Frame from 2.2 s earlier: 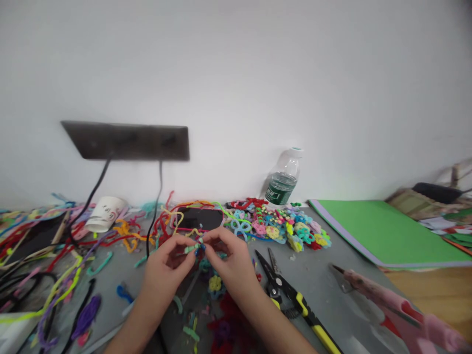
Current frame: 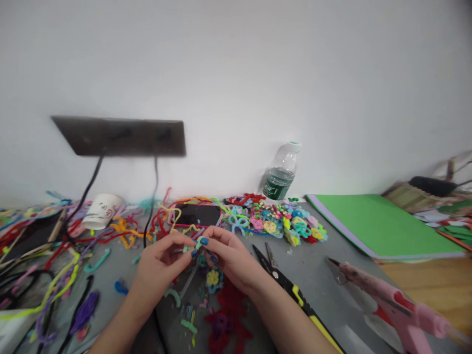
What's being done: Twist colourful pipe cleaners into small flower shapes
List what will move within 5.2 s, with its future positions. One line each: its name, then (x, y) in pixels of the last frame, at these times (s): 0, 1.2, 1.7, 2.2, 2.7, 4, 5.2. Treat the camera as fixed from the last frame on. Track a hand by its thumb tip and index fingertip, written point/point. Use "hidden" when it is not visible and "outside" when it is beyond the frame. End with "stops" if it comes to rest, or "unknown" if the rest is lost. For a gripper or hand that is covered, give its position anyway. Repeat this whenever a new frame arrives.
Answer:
mint green pipe cleaner flower: (194, 246) (195, 247) (193, 247) (194, 247) (193, 248) (196, 248) (200, 253)
left hand: (193, 251)/(194, 246) (196, 252)/(196, 247) (194, 252)/(196, 247) (192, 250)/(186, 239) (193, 252)/(193, 246) (190, 250)/(188, 252) (195, 249)/(197, 257)
right hand: (199, 239)/(205, 245) (200, 243)/(206, 249) (197, 246)/(205, 248) (197, 248)/(205, 251) (195, 246)/(203, 250) (198, 245)/(201, 248) (194, 270)/(208, 253)

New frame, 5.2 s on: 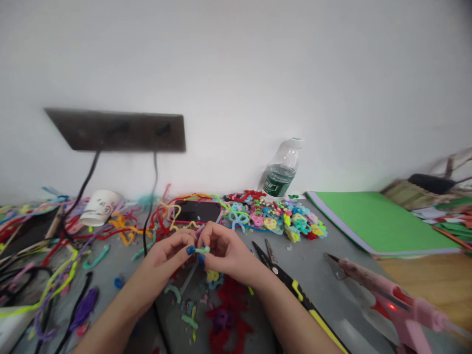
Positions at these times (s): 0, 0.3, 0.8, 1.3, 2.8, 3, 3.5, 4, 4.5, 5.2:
mint green pipe cleaner flower: (201, 250) (201, 243) (201, 248) (201, 250) (199, 242) (198, 242) (196, 236) (196, 240) stops
left hand: (196, 246)/(197, 254) (192, 242)/(191, 250) (191, 248)/(188, 248) (191, 250)/(184, 246) (189, 246)/(182, 244) (192, 248)/(192, 239) (190, 242)/(191, 228) (194, 247)/(195, 237) (193, 246)/(193, 241) (192, 245)/(195, 242)
right hand: (194, 267)/(208, 249) (194, 252)/(207, 241) (198, 267)/(203, 245) (199, 257)/(204, 247) (196, 250)/(205, 243) (196, 251)/(203, 242) (200, 237)/(205, 236) (200, 238)/(204, 239) (201, 244)/(203, 242) (204, 243)/(202, 240)

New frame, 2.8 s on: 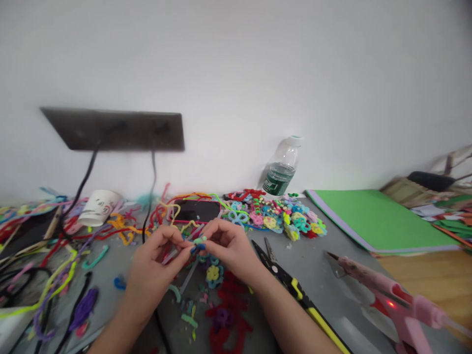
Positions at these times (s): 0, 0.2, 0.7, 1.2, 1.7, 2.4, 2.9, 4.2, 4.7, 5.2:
left hand: (189, 245)/(182, 244) (192, 248)/(191, 239) (189, 241)/(190, 228) (194, 247)/(195, 236) (193, 245)/(192, 240) (191, 244)/(195, 241) (193, 243)/(191, 237) (192, 246)/(194, 240) (194, 247)/(197, 241) (194, 247)/(196, 245)
right hand: (196, 250)/(204, 242) (195, 251)/(203, 241) (199, 236)/(204, 235) (200, 238)/(203, 238) (200, 243)/(203, 241) (203, 242)/(202, 240) (205, 238)/(198, 247) (193, 244)/(201, 245) stops

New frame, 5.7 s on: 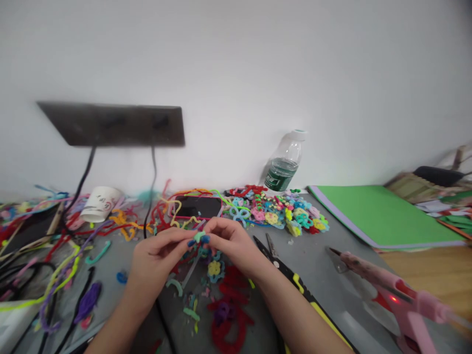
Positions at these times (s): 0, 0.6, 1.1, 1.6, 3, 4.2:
mint green pipe cleaner flower: (199, 237) (202, 244) (199, 239) (201, 241) (201, 245) (205, 246)
left hand: (191, 239)/(197, 236) (195, 245)/(199, 241) (194, 242)/(195, 237) (191, 243)/(193, 243) (195, 248)/(191, 249) (191, 248)/(197, 250)
right hand: (200, 238)/(205, 239) (202, 246)/(206, 240) (202, 239)/(205, 237) (198, 245)/(203, 238) (202, 248)/(207, 245) (203, 248)/(207, 242)

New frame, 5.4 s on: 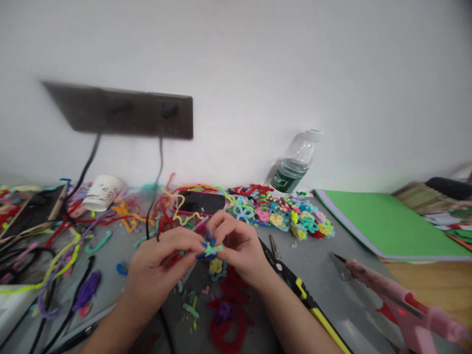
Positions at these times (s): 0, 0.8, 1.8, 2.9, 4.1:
mint green pipe cleaner flower: (212, 250) (213, 260) (206, 244) (203, 235) (204, 238)
left hand: (193, 249)/(203, 255) (204, 254)/(203, 259) (203, 240)/(197, 251) (200, 239)/(199, 247) (194, 243)/(198, 259)
right hand: (207, 253)/(214, 251) (211, 262)/(217, 258) (205, 258)/(206, 242) (197, 246)/(207, 237) (201, 241)/(205, 236)

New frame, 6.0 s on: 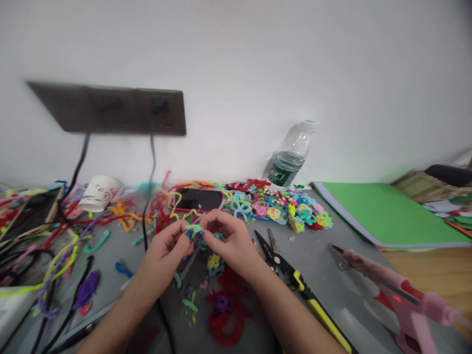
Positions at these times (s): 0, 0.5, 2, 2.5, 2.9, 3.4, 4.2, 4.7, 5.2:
left hand: (197, 231)/(191, 245) (195, 235)/(191, 218) (193, 234)/(194, 235) (198, 237)/(198, 235) (198, 234)/(198, 239) (195, 234)/(193, 242) (196, 240)/(195, 232) (200, 239)/(200, 243) (198, 235)/(199, 245)

